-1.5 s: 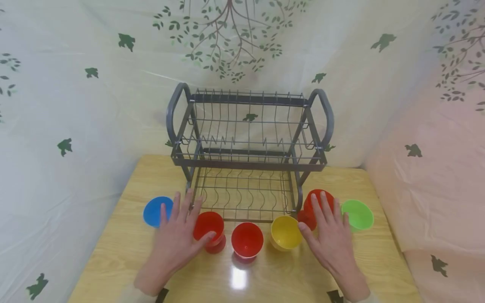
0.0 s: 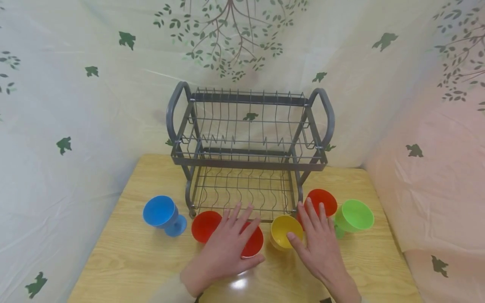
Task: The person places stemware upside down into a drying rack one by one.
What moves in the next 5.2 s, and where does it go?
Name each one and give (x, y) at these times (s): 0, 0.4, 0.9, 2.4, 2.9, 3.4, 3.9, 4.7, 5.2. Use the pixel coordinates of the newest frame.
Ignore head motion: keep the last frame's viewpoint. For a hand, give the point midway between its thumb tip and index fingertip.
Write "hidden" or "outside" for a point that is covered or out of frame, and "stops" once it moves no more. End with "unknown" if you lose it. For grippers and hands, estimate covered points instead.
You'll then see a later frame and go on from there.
red plastic wine glass: (254, 242) (254, 242) (253, 244) (235, 237) (227, 231) (225, 223) (228, 214) (243, 212) (252, 212)
left hand: (264, 237) (266, 243) (263, 244) (229, 215) (213, 207) (205, 200) (204, 198) (215, 198) (223, 199)

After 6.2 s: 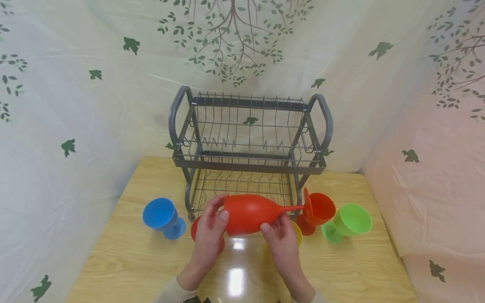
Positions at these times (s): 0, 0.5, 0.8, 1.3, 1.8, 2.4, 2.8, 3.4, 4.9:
red plastic wine glass: (258, 213) (259, 213) (267, 211) (283, 208) (293, 203) (300, 196) (309, 182) (329, 141) (299, 109)
left hand: (229, 202) (229, 204) (224, 204) (208, 197) (187, 183) (184, 169) stops
right hand: (265, 213) (267, 213) (274, 212) (290, 205) (298, 201) (304, 193) (316, 178) (333, 137) (301, 105)

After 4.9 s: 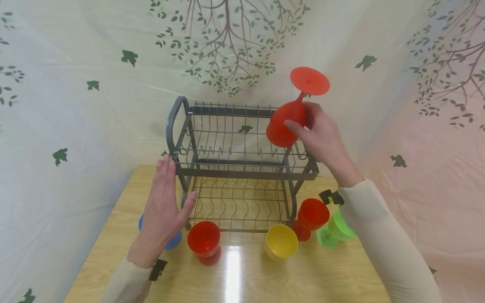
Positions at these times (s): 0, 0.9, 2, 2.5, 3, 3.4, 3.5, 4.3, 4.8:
red plastic wine glass: (291, 117) (283, 124) stops
left hand: (183, 177) (184, 177) (184, 177) (185, 181) (194, 196) (207, 207) (212, 211) (252, 231) (264, 239)
right hand: (293, 114) (286, 120) (304, 122) (310, 153) (309, 183) (307, 202) (305, 209) (294, 233) (289, 240)

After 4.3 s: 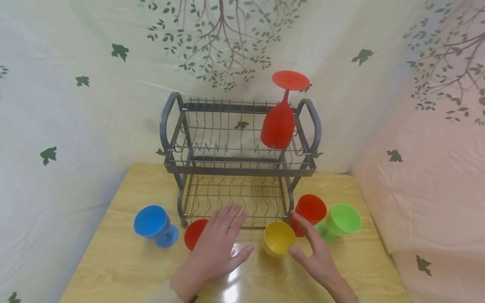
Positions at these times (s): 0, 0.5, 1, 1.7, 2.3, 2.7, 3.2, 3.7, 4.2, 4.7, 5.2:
yellow plastic wine glass: (279, 240) (279, 240) (280, 239) (281, 236) (281, 233) (272, 230) (265, 230) (260, 231) (261, 232) (256, 225) (251, 218)
left hand: (250, 229) (261, 237) (262, 238) (254, 235) (243, 223) (236, 217) (239, 223) (244, 226) (248, 230) (237, 223) (225, 218)
right hand: (291, 230) (286, 237) (281, 242) (281, 239) (280, 236) (271, 233) (261, 234) (254, 234) (253, 235) (259, 227) (294, 214)

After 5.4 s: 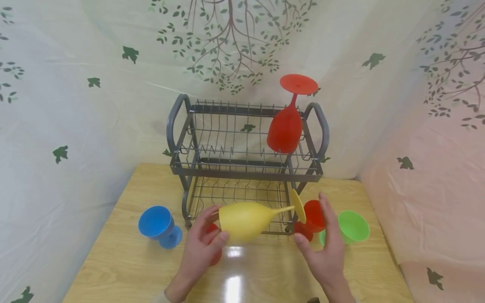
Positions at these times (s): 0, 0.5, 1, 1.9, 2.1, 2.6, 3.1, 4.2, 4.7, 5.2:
yellow plastic wine glass: (252, 220) (250, 217) (253, 215) (257, 213) (260, 211) (268, 208) (271, 202) (274, 151) (266, 122) (252, 116)
left hand: (225, 218) (223, 215) (225, 214) (227, 211) (220, 210) (192, 197) (181, 179) stops
right hand: (306, 214) (292, 218) (274, 219) (266, 214) (269, 213) (276, 210) (279, 203) (281, 151) (273, 120) (257, 114)

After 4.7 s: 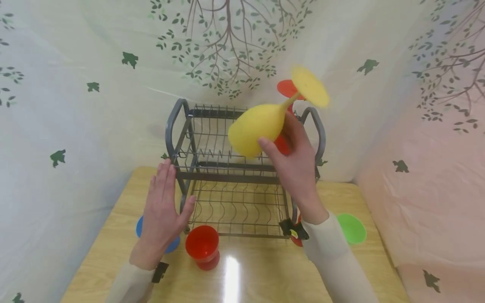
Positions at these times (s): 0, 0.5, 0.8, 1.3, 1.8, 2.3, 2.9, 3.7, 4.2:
yellow plastic wine glass: (263, 125) (250, 120) (247, 124) stops
left hand: (183, 181) (183, 181) (184, 181) (185, 182) (185, 182) (184, 182) (185, 181) (185, 184) (200, 205)
right hand: (270, 124) (254, 118) (251, 121) (248, 126) (248, 125) (266, 127) (308, 160) (352, 201) (369, 214)

